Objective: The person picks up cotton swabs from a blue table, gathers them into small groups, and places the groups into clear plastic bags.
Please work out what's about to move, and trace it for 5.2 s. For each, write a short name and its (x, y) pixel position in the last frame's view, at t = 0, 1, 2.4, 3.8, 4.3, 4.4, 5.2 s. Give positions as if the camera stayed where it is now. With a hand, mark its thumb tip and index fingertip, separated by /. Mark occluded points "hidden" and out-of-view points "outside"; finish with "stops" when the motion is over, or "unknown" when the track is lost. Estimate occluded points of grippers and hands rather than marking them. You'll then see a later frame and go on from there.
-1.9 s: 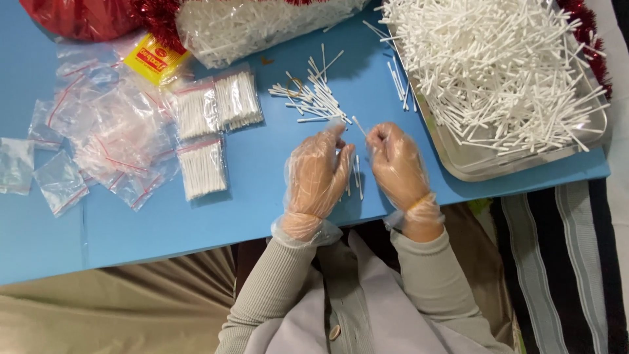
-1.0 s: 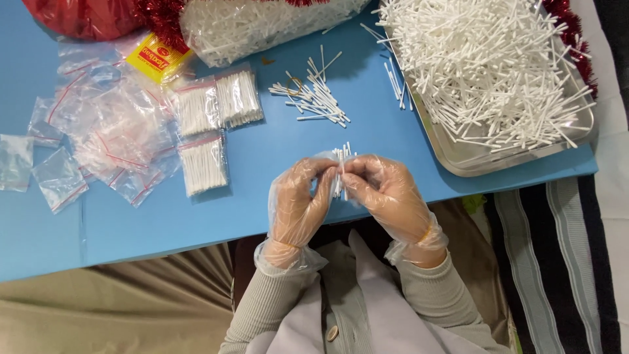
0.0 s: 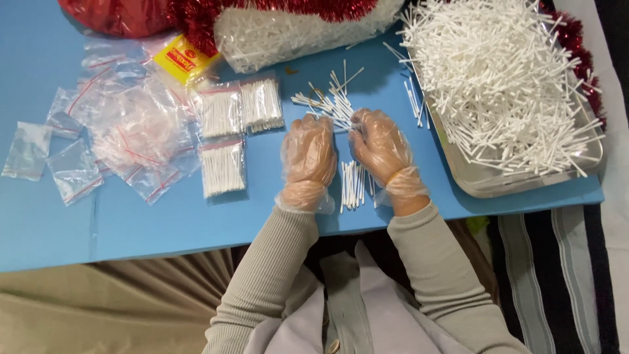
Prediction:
white cotton swab: (346, 124) (370, 156) hidden hidden hidden hidden hidden
white cotton swab: hidden hidden hidden (371, 152) (370, 169) (367, 172) hidden
left hand: (322, 139)/(325, 133) (361, 167)/(359, 173) (337, 163)/(333, 163) (360, 159)/(357, 163) (348, 166)/(348, 172) (343, 166)/(343, 171) (343, 149)/(336, 136)
right hand: (352, 136)/(352, 122) (376, 152)/(380, 143) (374, 163)/(372, 163) (377, 148)/(383, 144) (366, 165)/(371, 156) (362, 170)/(367, 164) (346, 143)/(351, 139)

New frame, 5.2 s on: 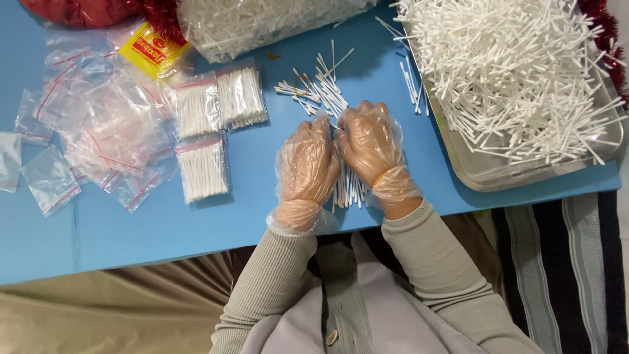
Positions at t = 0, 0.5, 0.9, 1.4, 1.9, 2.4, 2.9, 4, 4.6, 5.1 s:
clear zip bag with red seal: (133, 186) (133, 186) (133, 186) (133, 186) (133, 186) (133, 186) (133, 186) (143, 184) (170, 191) (302, 234)
white cotton swab: (334, 126) (344, 130) (366, 149) hidden hidden hidden hidden hidden hidden hidden
left hand: (335, 143)/(327, 128) (329, 132)/(332, 133) (348, 165)/(351, 168) (323, 173)/(319, 173) (337, 180)/(333, 180) (325, 202)/(324, 195) (178, 241)/(177, 233) (162, 197)/(155, 208) (159, 218)/(157, 226) (266, 240)/(283, 244)
right hand: (339, 134)/(344, 130) (358, 128)/(358, 130) (358, 149)/(361, 146) (366, 162)/(363, 165) (369, 164)/(362, 174) (375, 165)/(374, 164) (212, 233)/(213, 233) (197, 214)/(176, 191) (238, 243)/(227, 223) (324, 220)/(323, 215)

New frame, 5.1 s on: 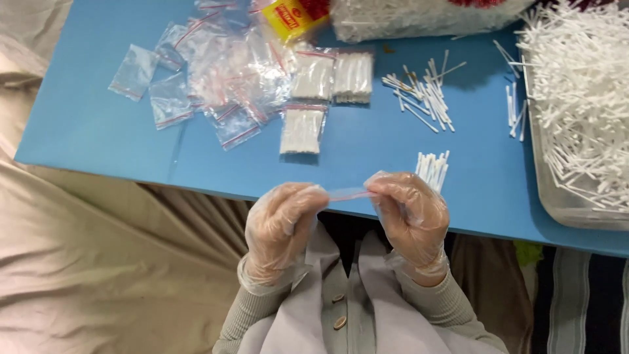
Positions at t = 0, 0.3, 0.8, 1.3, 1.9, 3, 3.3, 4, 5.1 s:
clear zip bag with red seal: (348, 194) (353, 194) (366, 190) (383, 174) (386, 174) (357, 169) (353, 173) (362, 186) (342, 185)
left hand: (313, 195)/(329, 200) (334, 191)/(337, 192) (336, 186)/(343, 191) (365, 197)/(371, 194) (371, 204)/(369, 183) (344, 187)/(342, 209) (351, 185)/(346, 207) (329, 178)/(325, 188) (378, 185)/(356, 172)
right hand: (368, 189)/(368, 184) (380, 194)/(380, 192) (405, 189)/(402, 190) (376, 192)/(373, 195) (368, 194)/(367, 195) (365, 190)/(354, 196) (352, 194)/(347, 183) (376, 211)/(376, 201) (389, 201)/(385, 197)

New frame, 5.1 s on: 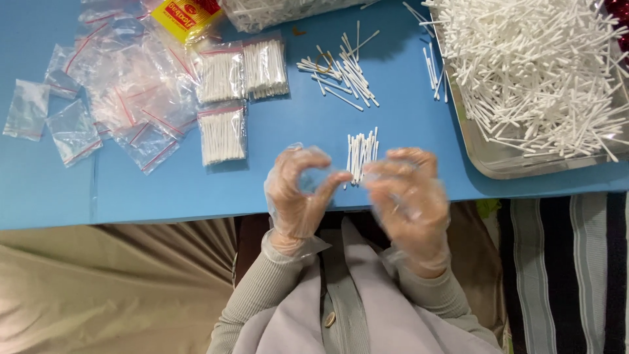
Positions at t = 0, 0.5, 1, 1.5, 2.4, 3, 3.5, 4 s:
clear zip bag with red seal: (316, 177) (320, 174) (324, 173) (328, 169) (335, 168) (324, 165) (330, 166) (342, 168)
white cotton swab: hidden hidden (381, 152) (394, 148) (344, 164) (327, 164) (333, 165) hidden
white cotton swab: hidden hidden hidden hidden hidden (375, 148) (399, 128) (390, 163)
left hand: (353, 174)/(330, 163) (355, 171)/(327, 158) (358, 170)/(337, 159) (360, 166)/(336, 156) (366, 167)/(339, 150) (351, 161)/(326, 146) (356, 162)/(332, 146) (367, 168)/(346, 150)
right hand: (364, 190)/(360, 187) (397, 151)/(394, 150) (377, 154)/(386, 156) (396, 140)/(396, 140) (392, 152)/(388, 145) (377, 127)/(386, 138) (401, 123)/(398, 126) (413, 144)/(422, 138)

